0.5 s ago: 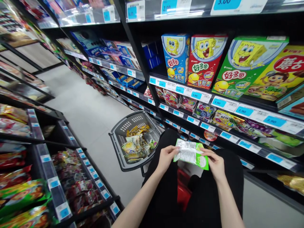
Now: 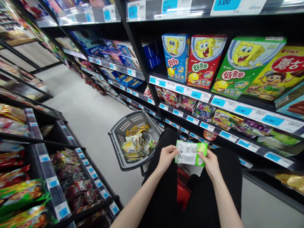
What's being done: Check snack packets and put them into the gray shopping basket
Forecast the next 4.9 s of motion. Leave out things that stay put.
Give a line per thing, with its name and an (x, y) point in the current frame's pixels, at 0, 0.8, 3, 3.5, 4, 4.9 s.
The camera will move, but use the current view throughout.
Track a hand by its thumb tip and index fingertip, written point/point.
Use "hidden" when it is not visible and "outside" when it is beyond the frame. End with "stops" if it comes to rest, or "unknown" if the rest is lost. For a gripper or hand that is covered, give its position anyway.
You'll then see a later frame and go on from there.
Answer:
green QQ gummy packet: (191, 153) (192, 155) (150, 144) (150, 141) (150, 139) (152, 144)
left hand: (180, 150)/(179, 152) (179, 150)/(178, 154) (152, 137)/(150, 136) unknown

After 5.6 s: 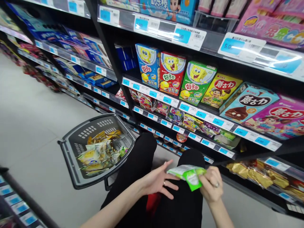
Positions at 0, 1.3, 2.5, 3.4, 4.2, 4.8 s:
green QQ gummy packet: (188, 174) (161, 160) (163, 165) (166, 163) (163, 158) (161, 156)
left hand: (167, 161)/(174, 161) (155, 159)/(157, 161) (155, 159)/(150, 150) (152, 162)/(149, 172) (153, 159)/(148, 147) (149, 155)/(148, 156)
right hand: (201, 174)/(197, 178) (170, 159)/(168, 161) (171, 161)/(175, 157) (175, 160)/(177, 164) (172, 158)/(171, 158) (170, 158)/(173, 161)

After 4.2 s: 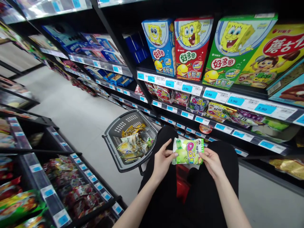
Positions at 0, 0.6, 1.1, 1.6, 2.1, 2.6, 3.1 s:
green QQ gummy packet: (188, 151) (187, 150) (187, 151) (190, 153) (188, 161) (185, 161) (180, 158)
left hand: (178, 153)/(171, 140) (174, 149)/(173, 149) (175, 149)/(173, 151) (179, 157)/(174, 156) (171, 175)/(190, 170) (168, 171)/(173, 157) (173, 170)/(173, 166)
right hand: (199, 152)/(197, 151) (196, 152)/(199, 154) (197, 154)/(199, 153) (201, 151)/(202, 153) (190, 142)/(189, 144) (192, 144)/(184, 131) (188, 142)/(190, 146)

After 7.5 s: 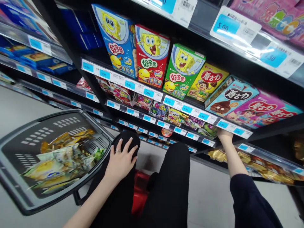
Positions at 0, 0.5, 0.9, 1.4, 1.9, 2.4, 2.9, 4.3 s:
green QQ gummy packet: hidden (212, 134) (203, 184) (125, 173) (132, 171) (157, 160) (159, 163) (137, 142)
green QQ gummy packet: hidden hidden (188, 172) hidden outside (32, 216) outside outside
green QQ gummy packet: hidden hidden (191, 158) hidden hidden hidden (113, 172) (123, 158)
left hand: (134, 155)/(137, 146) (134, 155)/(137, 146) (166, 187)/(168, 146) (88, 189)/(100, 165) (102, 169)/(104, 160) (106, 177)/(103, 164) (98, 184)/(103, 176) (114, 173)/(117, 156)
right hand: (217, 123)/(218, 120) (220, 137)/(217, 135) (216, 170)/(210, 169) (126, 168)/(128, 168) (134, 170)/(136, 175) (159, 164)/(160, 164) (161, 165)/(162, 166) (139, 140)/(139, 138)

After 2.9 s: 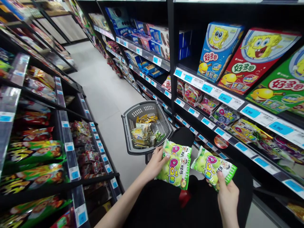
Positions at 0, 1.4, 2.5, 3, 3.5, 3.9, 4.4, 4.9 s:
green QQ gummy packet: (213, 167) (198, 138) (194, 134) (194, 133) (167, 122) (161, 132) (156, 131) (158, 132)
green QQ gummy packet: (177, 153) (185, 146) (183, 145) (184, 145) (182, 139) (186, 138) (182, 157) (178, 160)
left hand: (169, 155)/(170, 152) (178, 154)/(181, 142) (177, 144)/(176, 132) (189, 135)/(185, 129) (166, 127)/(162, 119) (159, 136)/(155, 128) (152, 135)/(151, 127) (154, 135)/(153, 127)
right hand: (217, 171)/(214, 171) (202, 137)/(199, 135) (198, 135)/(196, 134) (201, 135)/(195, 133) (188, 140)/(191, 135) (190, 134)/(192, 136) (182, 142)/(181, 142) (177, 146)/(173, 145)

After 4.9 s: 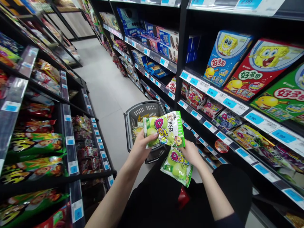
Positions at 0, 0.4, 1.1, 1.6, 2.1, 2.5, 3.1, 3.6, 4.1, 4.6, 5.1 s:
green QQ gummy packet: (163, 131) (164, 132) (175, 142) (184, 151) (199, 181) (205, 181) (206, 186) (208, 189) (209, 199) (209, 190) (213, 194)
green QQ gummy packet: (175, 172) (175, 169) (260, 179) hidden hidden hidden hidden hidden hidden hidden hidden
green QQ gummy packet: (180, 161) (178, 160) (281, 176) hidden hidden hidden hidden hidden hidden hidden hidden
right hand: (179, 146)/(176, 145) (182, 146)/(179, 146) outside/(296, 182) unknown

